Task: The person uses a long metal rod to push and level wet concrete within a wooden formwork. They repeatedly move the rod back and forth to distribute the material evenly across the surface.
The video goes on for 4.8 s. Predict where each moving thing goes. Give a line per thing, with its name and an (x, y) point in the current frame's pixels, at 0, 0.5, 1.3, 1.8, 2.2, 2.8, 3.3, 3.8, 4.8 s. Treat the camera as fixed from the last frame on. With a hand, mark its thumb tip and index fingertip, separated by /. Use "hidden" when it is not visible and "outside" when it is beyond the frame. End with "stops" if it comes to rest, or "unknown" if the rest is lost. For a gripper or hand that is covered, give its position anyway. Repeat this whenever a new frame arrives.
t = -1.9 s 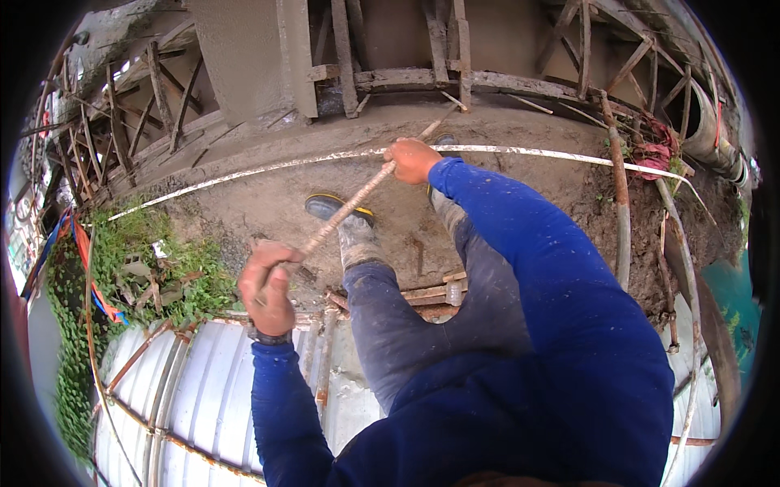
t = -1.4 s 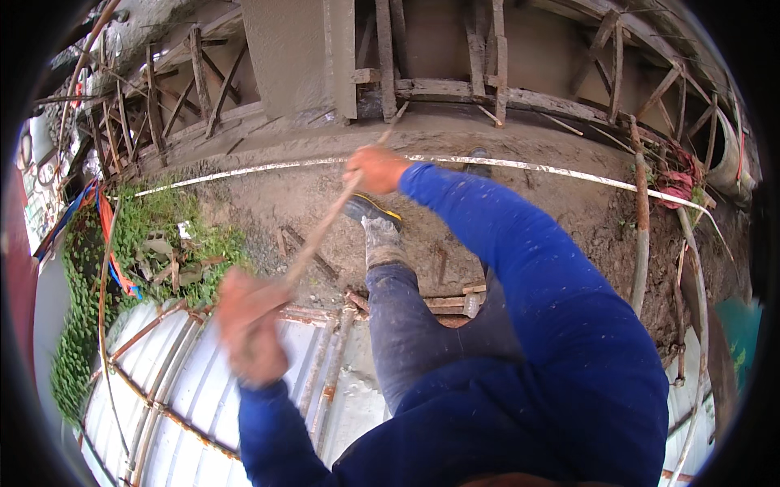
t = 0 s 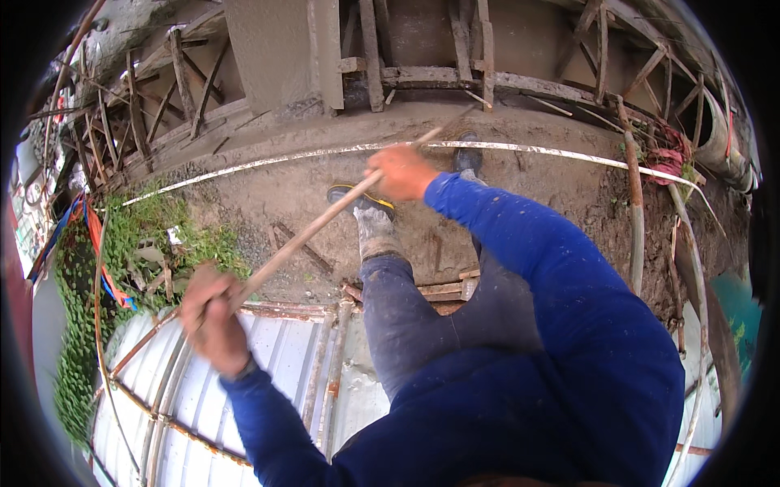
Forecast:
long rusty metal rod: (331, 212) (365, 172) (349, 168) (339, 181) (389, 173) (360, 165) (363, 188) (368, 171) (404, 158)
left hand: (219, 307)/(228, 284) (311, 227)/(316, 216) (259, 248)/(269, 241) (142, 360)/(147, 319) (359, 224)/(354, 211) (323, 248)/(322, 238) (241, 276)/(248, 261) (321, 209)/(327, 207) (329, 206)/(329, 206)
right hand: (370, 175)/(377, 178) (391, 153)/(387, 150) (363, 159)/(360, 158) (343, 182)/(343, 183) (412, 150)/(407, 148) (366, 151)/(362, 152) (391, 177)/(386, 177) (396, 149)/(391, 148) (420, 149)/(413, 147)

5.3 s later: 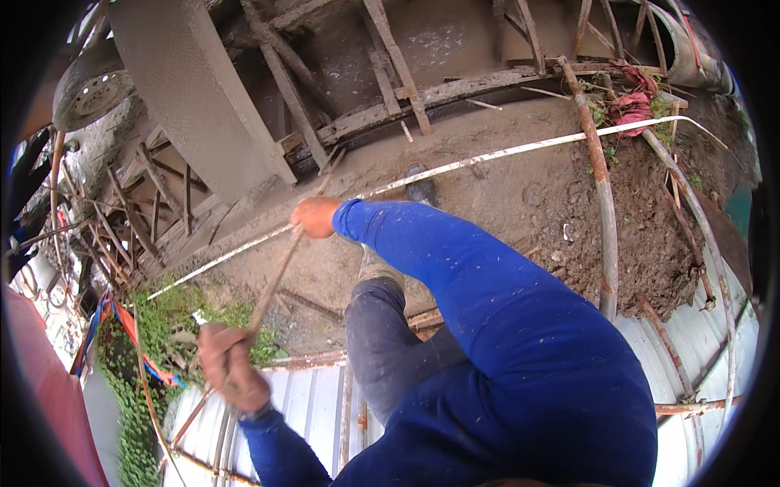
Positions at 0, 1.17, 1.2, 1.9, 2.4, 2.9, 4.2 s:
long rusty metal rod: (290, 252) (400, 365) (417, 363) (480, 192) (430, 184) (493, 167) (534, 159)
right hand: (306, 232)/(305, 229) (345, 274)/(350, 265) (348, 272)/(350, 262) (440, 163)/(434, 163) (407, 159)/(407, 160) (488, 136)/(490, 142) (549, 126)/(548, 130)

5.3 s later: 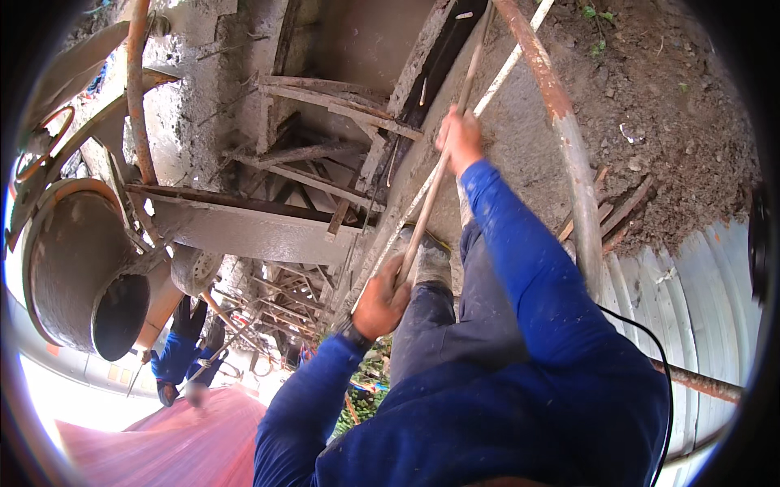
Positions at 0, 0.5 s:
long rusty metal rod: (442, 162) (422, 192)
right hand: (452, 107)/(451, 116) (422, 153)/(421, 156)

